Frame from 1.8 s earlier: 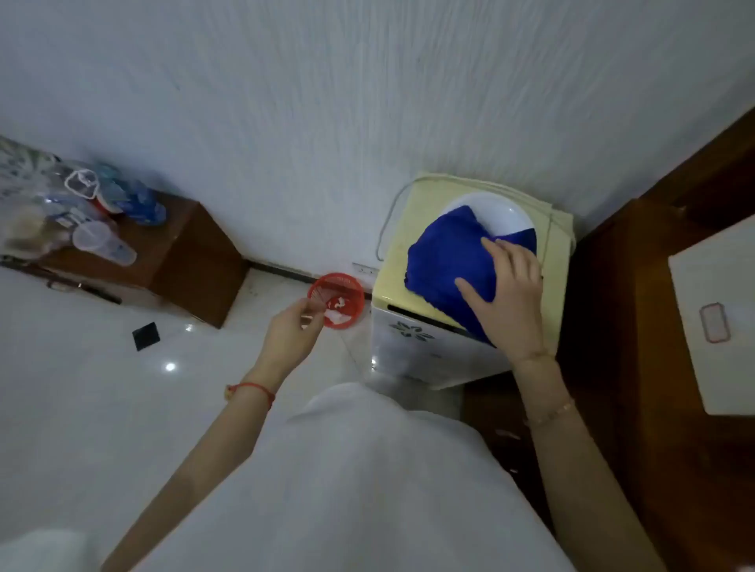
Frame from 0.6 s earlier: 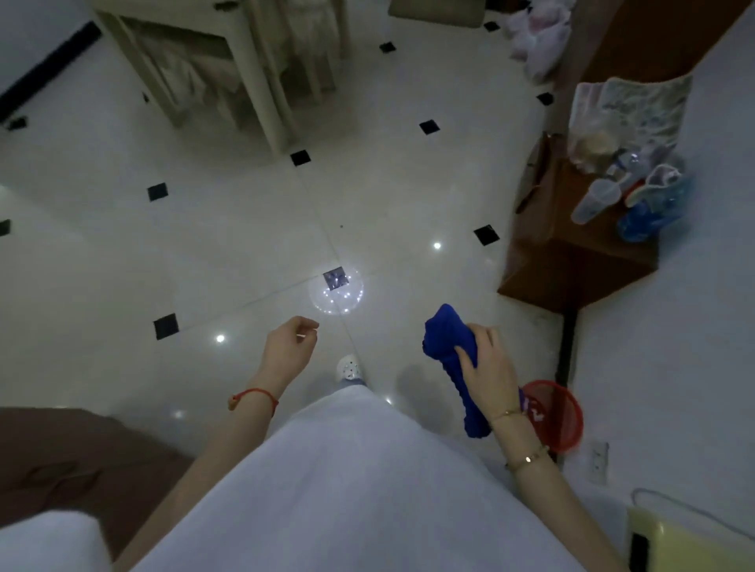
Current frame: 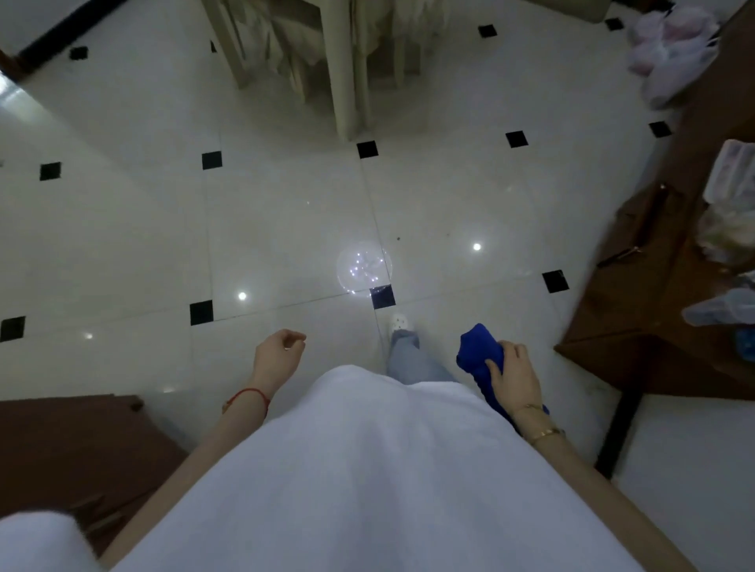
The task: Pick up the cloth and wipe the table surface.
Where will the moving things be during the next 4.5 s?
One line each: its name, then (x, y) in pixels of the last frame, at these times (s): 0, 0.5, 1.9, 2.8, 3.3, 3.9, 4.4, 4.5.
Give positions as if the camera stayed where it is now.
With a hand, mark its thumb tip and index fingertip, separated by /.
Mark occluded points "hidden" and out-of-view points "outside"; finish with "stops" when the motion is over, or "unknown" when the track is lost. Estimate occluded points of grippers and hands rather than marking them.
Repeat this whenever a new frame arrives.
blue cloth: (484, 360) (424, 186) outside outside outside outside outside outside
left hand: (297, 346)/(303, 342) (272, 214)/(276, 216) outside outside outside outside outside outside
right hand: (491, 360)/(496, 351) (433, 180)/(435, 177) outside outside outside outside outside outside

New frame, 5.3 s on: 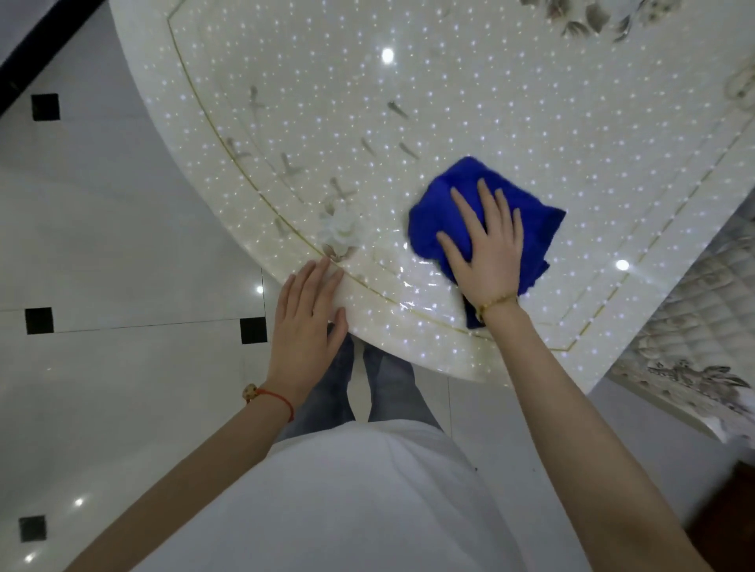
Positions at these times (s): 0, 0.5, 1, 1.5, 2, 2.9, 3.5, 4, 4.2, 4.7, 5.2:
blue cloth: (484, 230) (485, 228) (473, 213) (474, 216) (478, 209) (421, 257) (372, 222) (336, 231) (376, 151) (347, 132) (329, 125)
left hand: (337, 306)/(332, 271) (336, 305)/(331, 269) (336, 306)/(330, 269) (337, 306)/(332, 269) (336, 306)/(332, 270) (309, 283)/(297, 244) (233, 220)/(227, 181) (228, 216)/(230, 180) (228, 215)/(229, 179) (200, 162)/(190, 121) (191, 159)/(188, 118)
right hand: (443, 231)/(460, 192) (447, 229)/(463, 193) (437, 217)/(448, 179) (439, 226)/(443, 187) (441, 217)/(449, 178) (389, 275)/(385, 236) (338, 236)/(343, 195) (302, 241)/(310, 200) (339, 147)/(360, 112) (310, 137)/(322, 96) (295, 136)/(301, 93)

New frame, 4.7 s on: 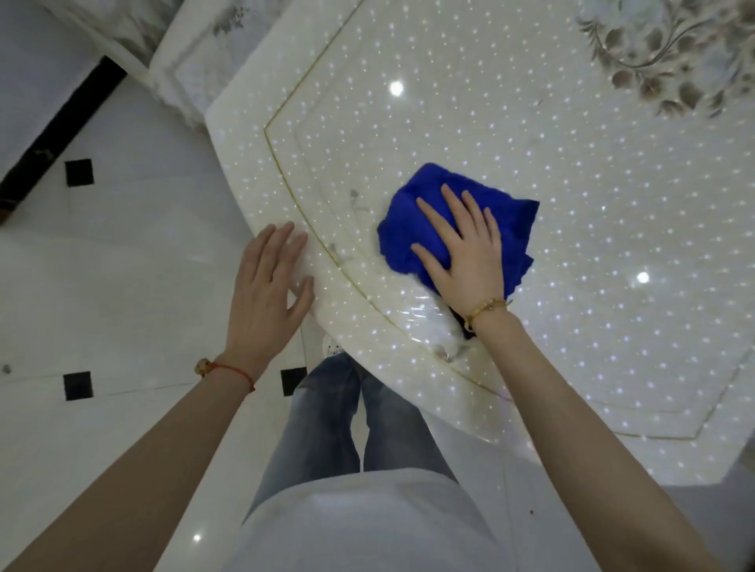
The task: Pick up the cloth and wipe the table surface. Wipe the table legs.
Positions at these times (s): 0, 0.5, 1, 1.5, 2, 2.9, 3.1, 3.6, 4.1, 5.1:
blue cloth: (455, 235) (436, 228) (418, 271) (319, 268) (262, 287) (298, 232) (286, 223) (287, 224) (291, 226) (292, 238)
left hand: (306, 274)/(296, 234) (297, 271)/(294, 231) (287, 262)/(292, 226) (219, 241)/(246, 225) (227, 222)/(243, 216) (260, 204)/(262, 196) (261, 206)/(261, 193) (267, 211)/(262, 194) (269, 210)/(263, 193) (269, 217)/(265, 207)
right hand: (417, 242)/(427, 199) (401, 241)/(405, 198) (380, 288)/(389, 236) (297, 255)/(318, 226) (254, 279)/(260, 265) (290, 222)/(290, 223) (279, 211)/(286, 217) (282, 213)/(289, 223) (285, 215)/(296, 224) (288, 232)/(299, 237)

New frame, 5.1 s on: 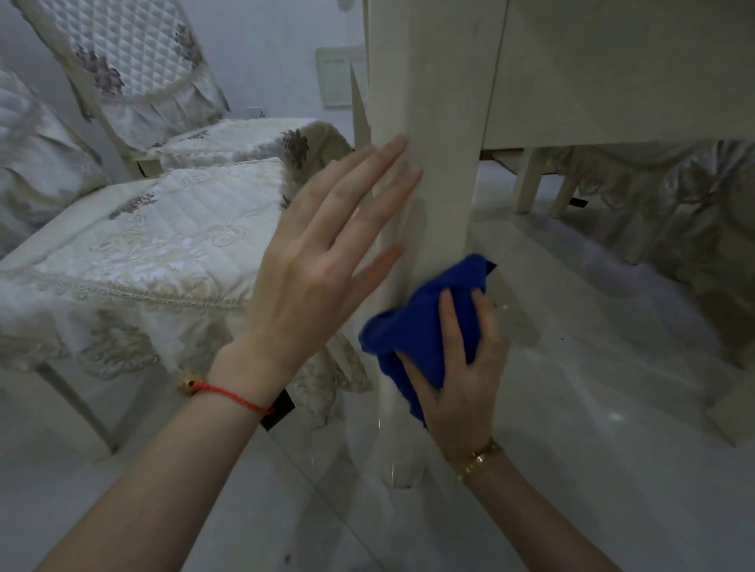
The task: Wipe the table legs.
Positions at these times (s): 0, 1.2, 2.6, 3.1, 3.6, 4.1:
blue cloth: (427, 330) (409, 417) (407, 414) (409, 379) (403, 414) (404, 455)
left hand: (397, 229)/(396, 164) (400, 317)/(394, 265) (397, 315)/(394, 264) (396, 315)/(393, 266) (403, 322)/(392, 265) (402, 327)/(393, 266)
right hand: (404, 340)/(452, 294) (390, 416)/(449, 376) (382, 415)/(451, 376) (374, 378)/(453, 341) (386, 409)/(444, 365) (390, 455)/(433, 408)

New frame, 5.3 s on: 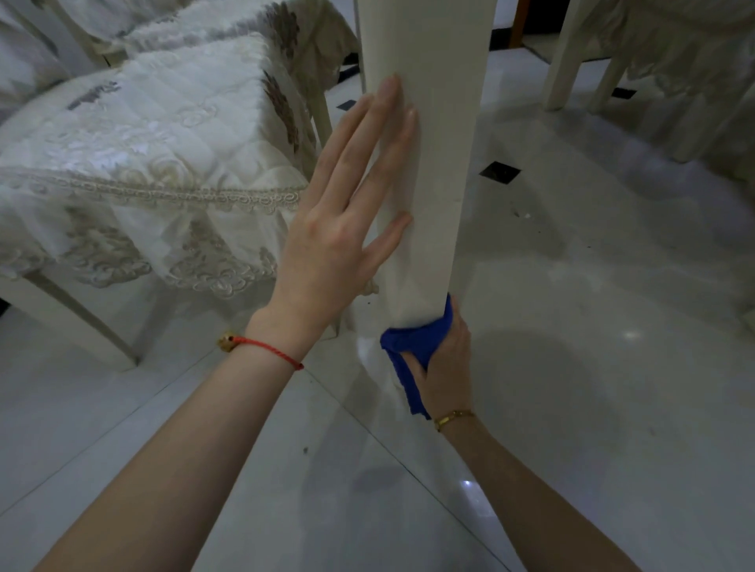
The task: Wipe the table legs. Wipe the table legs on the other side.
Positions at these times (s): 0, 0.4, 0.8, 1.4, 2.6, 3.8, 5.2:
blue cloth: (416, 348) (490, 381) outside hidden hidden outside outside
left hand: (403, 199)/(392, 117) (398, 222)/(405, 156) (427, 114)/(428, 52) unknown
right hand: (388, 340)/(436, 296) (469, 376)/(491, 330) outside unknown

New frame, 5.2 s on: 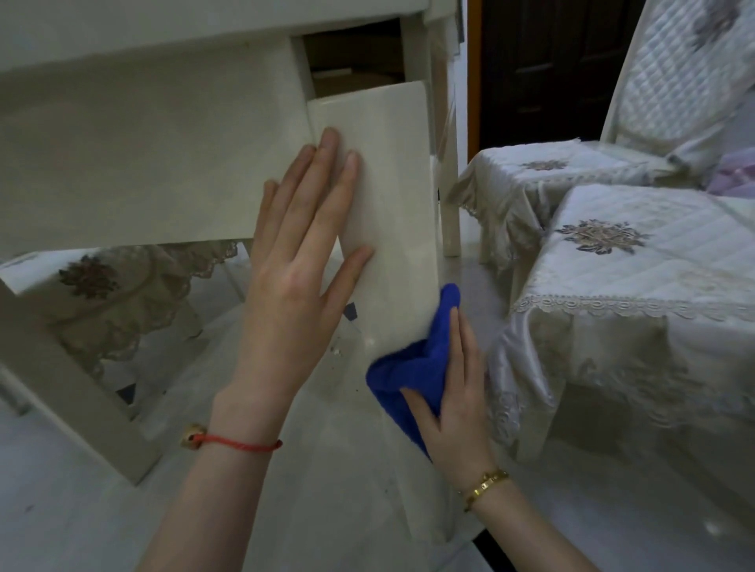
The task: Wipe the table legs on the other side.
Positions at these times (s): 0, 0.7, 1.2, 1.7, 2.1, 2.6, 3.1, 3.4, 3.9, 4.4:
blue cloth: (418, 369) (410, 305) (427, 432) (419, 431) (424, 458) (434, 502) (426, 507) (425, 457) (426, 496) (429, 512)
left hand: (363, 239)/(339, 161) (365, 238)/(335, 160) (398, 374)/(387, 326) (403, 380)/(386, 330) (402, 380)/(384, 330) (407, 416)/(397, 369) (408, 437)/(395, 390) (401, 429)/(394, 390) (406, 434)/(395, 392) (407, 434)/(395, 392)
right hand: (404, 371)/(455, 303) (396, 297)/(458, 231) (420, 433)/(464, 384) (415, 423)/(459, 379) (412, 449)/(460, 405) (427, 502)/(462, 454) (417, 509)/(456, 458) (411, 454)/(455, 419) (419, 488)/(459, 446) (418, 501)/(456, 456)

